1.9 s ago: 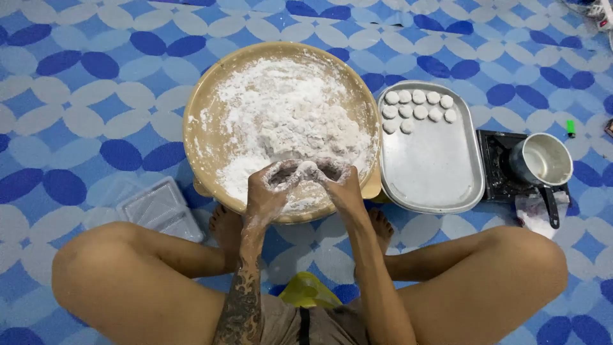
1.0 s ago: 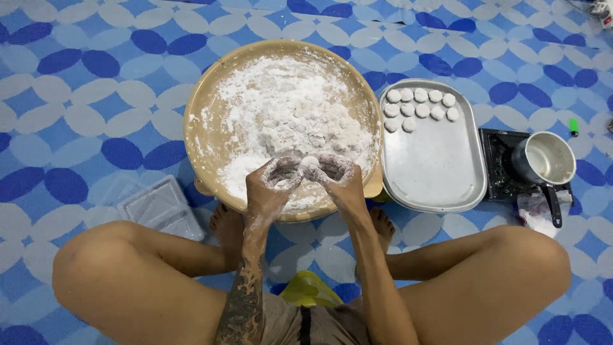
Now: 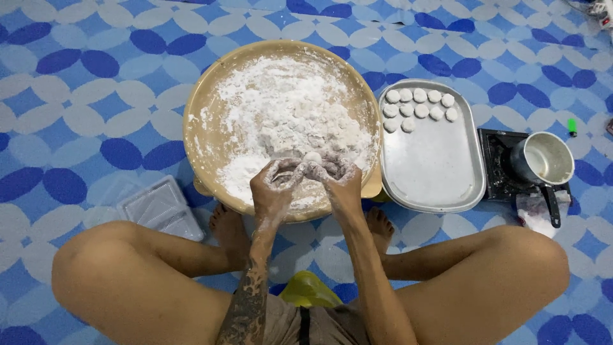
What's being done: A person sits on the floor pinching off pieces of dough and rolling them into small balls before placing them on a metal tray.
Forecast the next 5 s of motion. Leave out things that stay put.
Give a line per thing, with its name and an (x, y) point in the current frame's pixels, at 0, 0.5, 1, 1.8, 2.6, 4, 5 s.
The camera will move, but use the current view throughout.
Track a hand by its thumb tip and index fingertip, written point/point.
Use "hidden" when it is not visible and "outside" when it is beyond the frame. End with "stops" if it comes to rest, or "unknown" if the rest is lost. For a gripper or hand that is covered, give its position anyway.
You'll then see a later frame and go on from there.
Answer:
small white dough ball: (311, 161) (308, 164) (305, 165) (308, 163) (299, 163) (301, 165) (409, 134)
left hand: (294, 175)/(287, 169) (290, 181)/(282, 171) (293, 172)/(285, 163) (296, 174)/(288, 163) (284, 181)/(275, 167) (287, 173)/(280, 164) (354, 155)/(351, 138)
right hand: (321, 178)/(331, 167) (322, 179)/(336, 171) (324, 181)/(333, 172) (319, 180)/(332, 166) (323, 179)/(328, 168) (314, 172)/(323, 164) (403, 128)/(409, 127)

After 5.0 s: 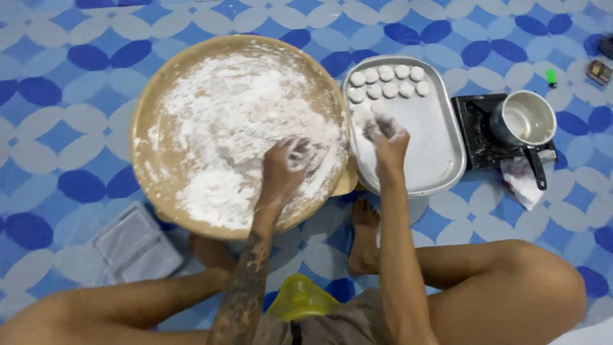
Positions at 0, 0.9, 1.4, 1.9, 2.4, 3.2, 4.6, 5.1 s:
small white dough ball: (374, 125) (386, 98) (387, 88) stops
left hand: (316, 158)/(310, 141) (361, 106)/(363, 99) (372, 92)/(372, 87) (367, 63)/(370, 53) (363, 79)/(372, 60) (375, 79)/(377, 58) (358, 92)/(360, 94) (356, 100)/(360, 99)
right hand: (366, 119)/(372, 116) (380, 101)/(394, 93) (402, 88)/(421, 79) (407, 86)/(424, 77) (405, 92)/(447, 73) (419, 92)/(448, 81) (412, 99)/(422, 93) (431, 92)/(435, 85)

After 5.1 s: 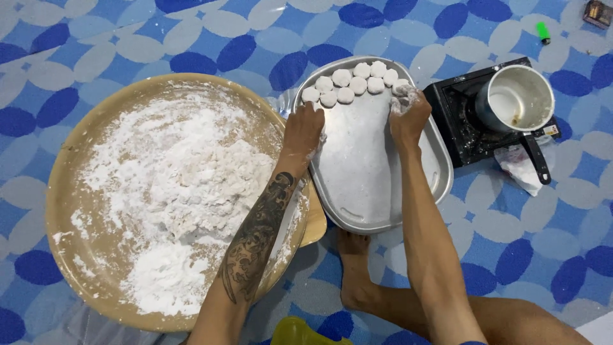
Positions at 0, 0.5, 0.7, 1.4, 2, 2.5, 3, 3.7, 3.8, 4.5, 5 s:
left hand: (311, 123)/(314, 122) (245, 184)/(232, 171) (162, 228)/(148, 224) (156, 256)/(143, 242) (209, 262)/(202, 247) (229, 245)/(215, 231) (239, 247)/(225, 221) (230, 239)/(223, 222) (233, 237)/(224, 219) (238, 233)/(233, 222) (236, 235)/(224, 212)
right hand: (395, 100)/(399, 92) (319, 167)/(324, 158) (258, 211)/(264, 201) (212, 260)/(207, 244) (278, 226)/(286, 206) (278, 213)/(281, 184) (252, 241)/(256, 219) (277, 218)/(283, 201) (277, 212)/(284, 196) (278, 211)/(286, 196) (289, 209)/(289, 199)

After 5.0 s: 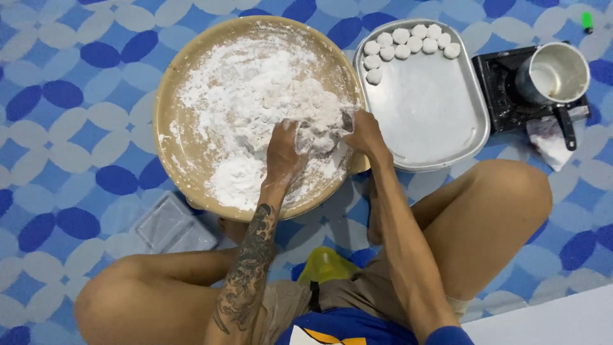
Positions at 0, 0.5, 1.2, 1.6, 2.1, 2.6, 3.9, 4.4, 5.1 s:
small white dough piece: hidden hidden hidden hidden (360, 135) (354, 146) (288, 172) (282, 174) (277, 177)
left hand: (306, 149)/(300, 127) (315, 145)/(328, 127) (320, 137)/(329, 126) (319, 135)/(326, 120) (314, 137)/(321, 116) (314, 137)/(319, 114) (286, 179)/(279, 172) (235, 176)/(225, 170) (238, 180)/(226, 171)
right hand: (347, 138)/(347, 131) (342, 138)/(350, 129) (351, 140)/(357, 138) (341, 144)/(343, 123) (351, 141)/(355, 136) (344, 151)/(350, 143) (285, 189)/(286, 178) (285, 182)/(279, 175) (292, 187)/(282, 183)

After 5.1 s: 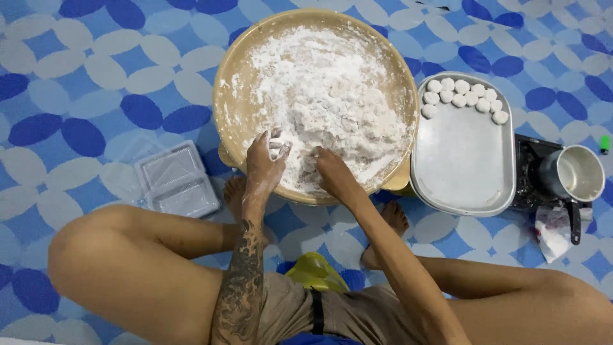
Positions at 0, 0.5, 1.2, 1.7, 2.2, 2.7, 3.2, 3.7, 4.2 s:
small white dough piece: (314, 161) (309, 162) (315, 151) (325, 149) (329, 148) (331, 148) (336, 147) (326, 147) (328, 149)
left hand: (288, 145)/(278, 132) (282, 145)/(273, 132) (309, 157)/(306, 149) (319, 153)/(318, 146) (311, 158)/(309, 148) (319, 154)/(313, 146) (316, 158)/(312, 142) (320, 153)/(313, 148) (326, 152)/(325, 142)
right hand: (324, 177)/(316, 169) (315, 175)/(310, 171) (333, 165)/(358, 153) (337, 169)/(346, 155) (343, 164)/(347, 155) (345, 159)/(354, 151) (343, 161)/(356, 157) (329, 156)/(325, 151) (337, 162)/(348, 152)

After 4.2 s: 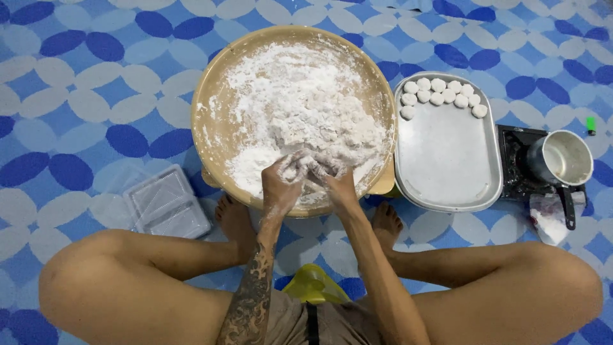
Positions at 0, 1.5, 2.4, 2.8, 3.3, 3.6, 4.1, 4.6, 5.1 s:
small white dough piece: (307, 163) (319, 159) (308, 157) (310, 160) stops
left hand: (305, 167)/(303, 157) (306, 173)/(296, 154) (293, 173)/(286, 167) (304, 174)/(297, 164) (312, 170)/(281, 160) (295, 165)/(293, 161) (299, 171)/(293, 162) (301, 174)/(294, 157) (300, 174)/(289, 156)
right hand: (319, 174)/(330, 163) (324, 170)/(338, 162) (328, 176)/(334, 164) (317, 168)/(320, 161) (327, 166)/(369, 158) (321, 171)/(328, 161) (323, 172)/(333, 163) (332, 184)/(337, 170) (327, 181)/(338, 170)

